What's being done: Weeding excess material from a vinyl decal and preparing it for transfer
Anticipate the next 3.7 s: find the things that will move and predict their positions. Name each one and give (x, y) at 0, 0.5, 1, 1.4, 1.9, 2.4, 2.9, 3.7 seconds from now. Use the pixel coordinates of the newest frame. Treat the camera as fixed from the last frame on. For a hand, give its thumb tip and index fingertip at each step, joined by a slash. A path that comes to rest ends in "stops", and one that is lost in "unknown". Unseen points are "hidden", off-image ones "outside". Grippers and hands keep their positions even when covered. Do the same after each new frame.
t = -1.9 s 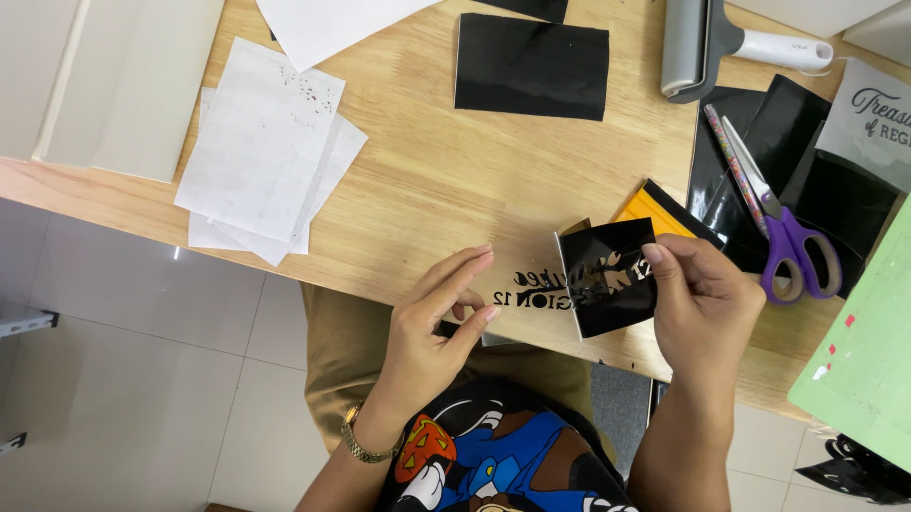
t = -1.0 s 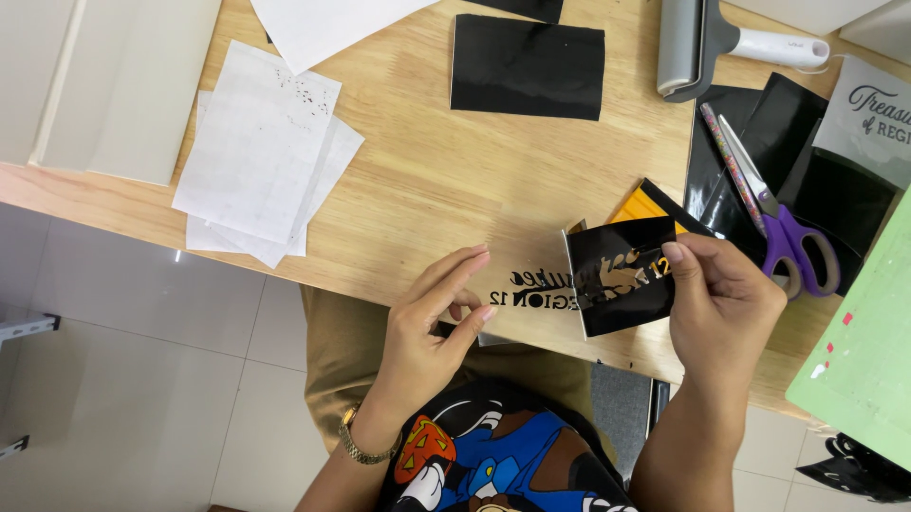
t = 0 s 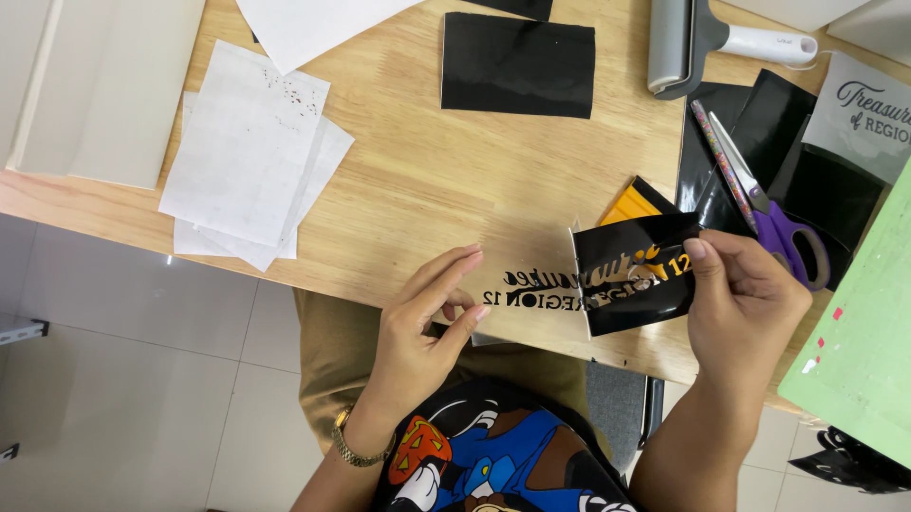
black vinyl sheet with cut-out lettering: (639, 273) (654, 274) (670, 277) (689, 292) (711, 299) (715, 301) (734, 306) (764, 321)
clear transfer film with black lettering: (530, 289) (532, 289) (536, 292) (540, 296) (544, 300) (544, 299) (546, 297) (551, 301)
right hand: (695, 237)/(695, 241) (718, 239)/(717, 248) (741, 242)/(741, 247) (774, 262)/(776, 266) (804, 267)/(806, 281) (822, 273)/(826, 282) (850, 279)/(849, 292) (894, 310)/(893, 312)

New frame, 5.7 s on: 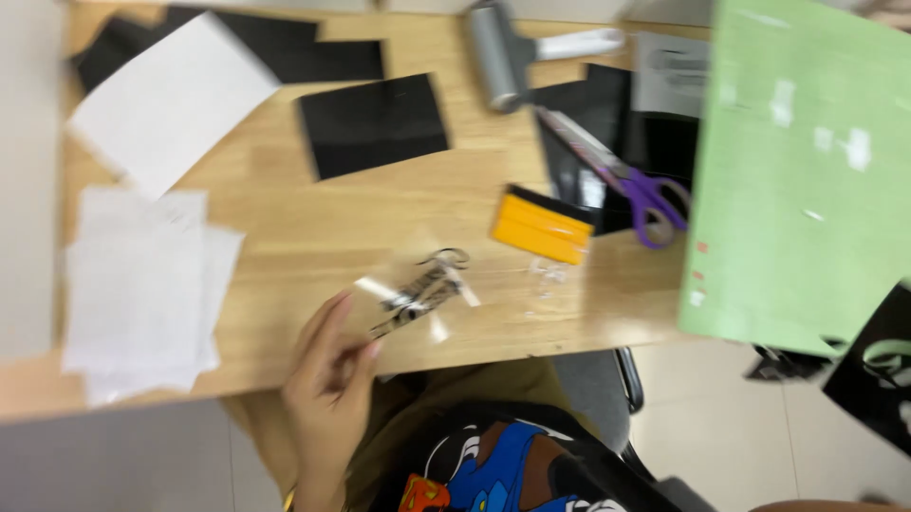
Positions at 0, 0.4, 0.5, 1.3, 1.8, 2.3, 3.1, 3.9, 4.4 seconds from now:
black vinyl sheet with cut-out lettering: hidden (869, 500) (832, 440) (774, 364) hidden hidden hidden hidden hidden
clear transfer film with black lettering: (417, 294) (399, 304) (399, 305) (404, 306) (406, 305) (405, 339) (419, 348) (419, 370) (417, 377)
left hand: (372, 341)/(348, 301) (370, 349)/(332, 306) (365, 351)/(328, 307) (375, 353)/(338, 315) (388, 360)/(364, 330) (391, 392)/(360, 354) (387, 397)/(344, 323) (374, 383)/(329, 313) (352, 382)/(303, 316)

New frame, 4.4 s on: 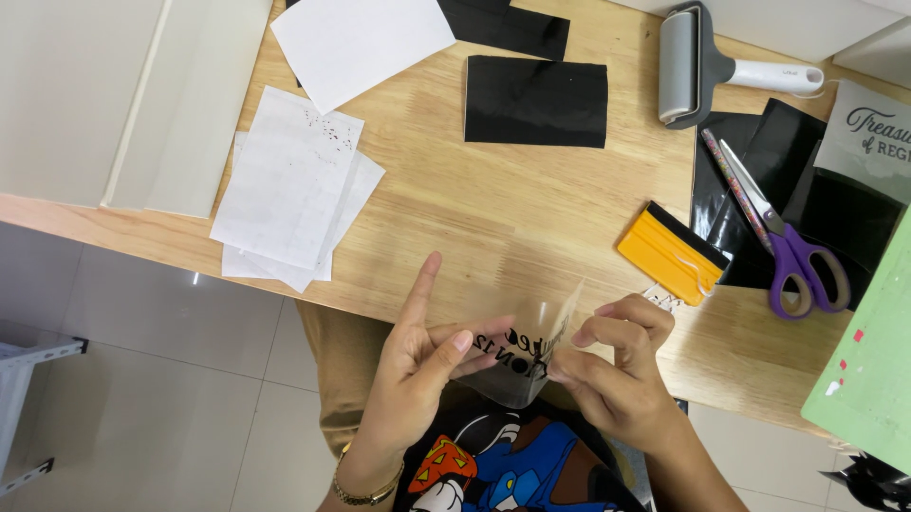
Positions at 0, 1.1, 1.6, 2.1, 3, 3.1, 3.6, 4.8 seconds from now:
clear transfer film with black lettering: (524, 350) (500, 315) (489, 306) (494, 303) stops
small black vinyl scrap: hidden (609, 346) hidden hidden hidden hidden hidden (667, 393)
left hand: (467, 332)/(430, 257) (450, 317)/(407, 249) (431, 309)/(388, 250) (435, 304)/(407, 252) (437, 304)/(413, 253) stops
right hand: (559, 356)/(555, 366) (622, 352)/(624, 358) (649, 339)/(651, 322) (654, 384)/(655, 389) (659, 409)/(668, 405) (668, 415)/(685, 416) (649, 388)/(653, 396) (659, 426)/(659, 413)

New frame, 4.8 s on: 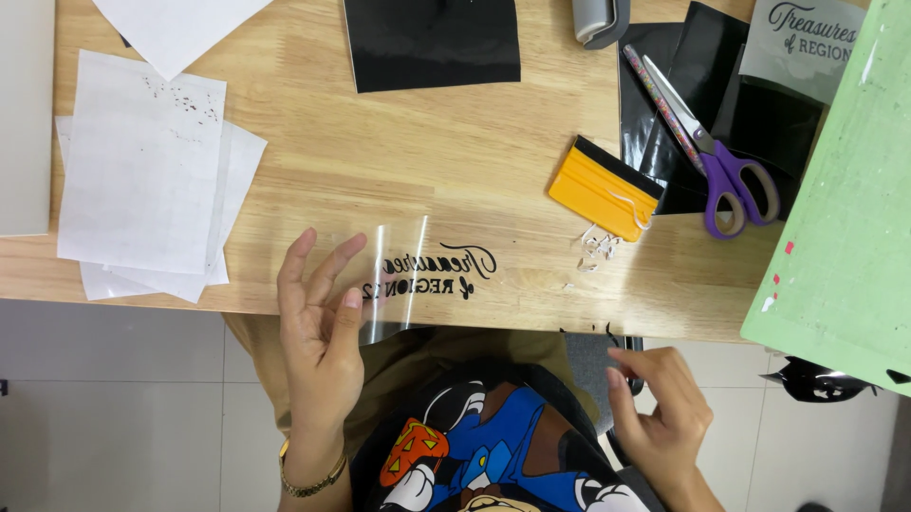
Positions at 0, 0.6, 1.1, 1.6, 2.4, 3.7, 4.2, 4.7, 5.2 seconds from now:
clear transfer film with black lettering: (421, 276) (429, 276) (421, 273) (421, 275) (423, 280) (419, 284) (419, 280) (391, 288) (387, 270)
left hand: (353, 291)/(312, 236) (355, 292)/(314, 237) (352, 291)/(310, 237) (353, 292)/(311, 237) (353, 292)/(313, 239) (351, 293)/(312, 240) (353, 293)/(314, 238) (351, 312)/(296, 260) (342, 291)/(318, 286)
right hand: (606, 368)/(605, 355) (552, 364)/(557, 360) (567, 327)/(570, 331) (568, 327)/(571, 331) (571, 327)/(569, 330) (567, 331)/(568, 332) (602, 335)/(604, 331) (478, 313)/(477, 302) (633, 297)/(638, 291)

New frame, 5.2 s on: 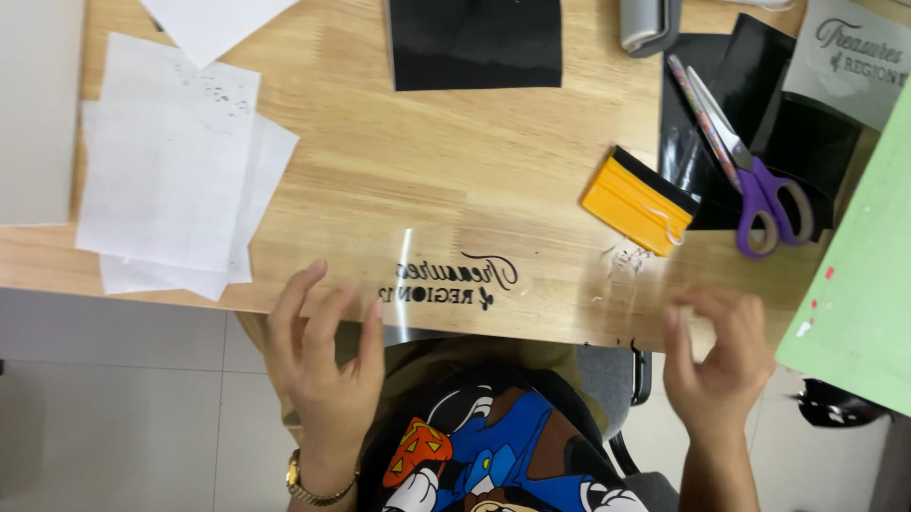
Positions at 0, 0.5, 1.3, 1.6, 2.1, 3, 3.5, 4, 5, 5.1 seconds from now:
clear transfer film with black lettering: (443, 284) (518, 279) stops
yellow squeegee with black edge: (639, 201) (639, 201) (606, 163) (591, 142) stops
small black vinyl scrap: (633, 348) (633, 348) (633, 348) (627, 348) (618, 347) (616, 350) (625, 336) (634, 320) hidden hidden
bunch of small white scraps: (622, 265) (622, 265) (614, 284) (624, 300) (640, 327) (640, 327) (640, 327) (640, 322) hidden hidden
left hand: (372, 295)/(350, 289) (426, 296)/(423, 285) (553, 220)/(602, 171) (548, 236)/(594, 177) (618, 365)/(651, 260) (603, 405)/(605, 378) (592, 358)/(614, 340) (601, 336)/(603, 348) (584, 352)/(574, 329) (587, 344)/(575, 331)
right hand: (667, 312)/(672, 306) (687, 371)/(672, 380) (635, 355)/(643, 277) (587, 372)/(589, 263) (674, 360)/(648, 363) (641, 364)/(637, 372) (653, 351)/(655, 355) (641, 329)/(673, 313) (610, 354)/(604, 340) (624, 359)/(612, 347)

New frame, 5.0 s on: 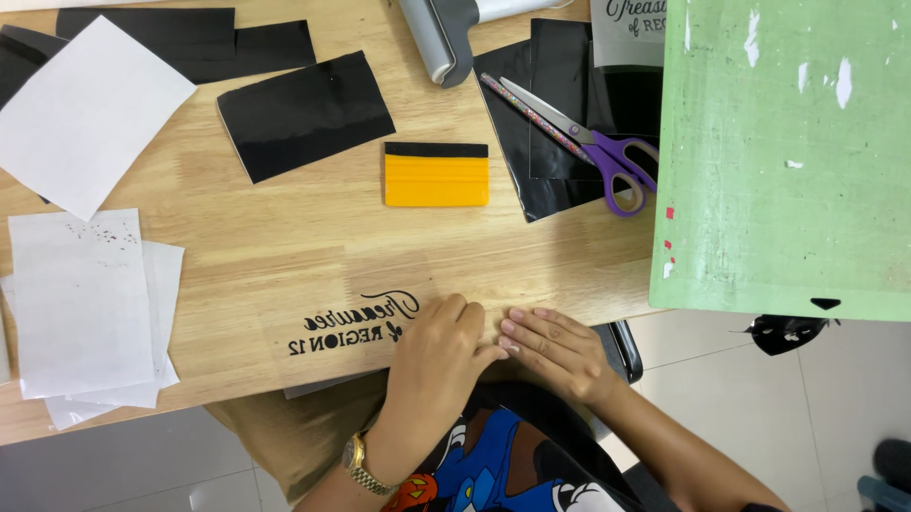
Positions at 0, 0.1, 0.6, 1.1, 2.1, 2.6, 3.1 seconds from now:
bunch of small white scraps: hidden hidden (603, 358) (535, 367) (509, 359) (497, 356) (507, 357)
left hand: (499, 354)/(478, 336) (496, 347)/(476, 339) (477, 334)/(493, 316) (510, 360)/(514, 345) (563, 386)/(558, 386) (508, 351)/(509, 344) (513, 380)/(502, 379)
right hand: (512, 350)/(500, 339) (524, 351)/(509, 344) (585, 351)/(583, 338) (523, 351)/(525, 365) (490, 335)/(476, 345) (491, 334)/(491, 358) (494, 338)/(503, 361)

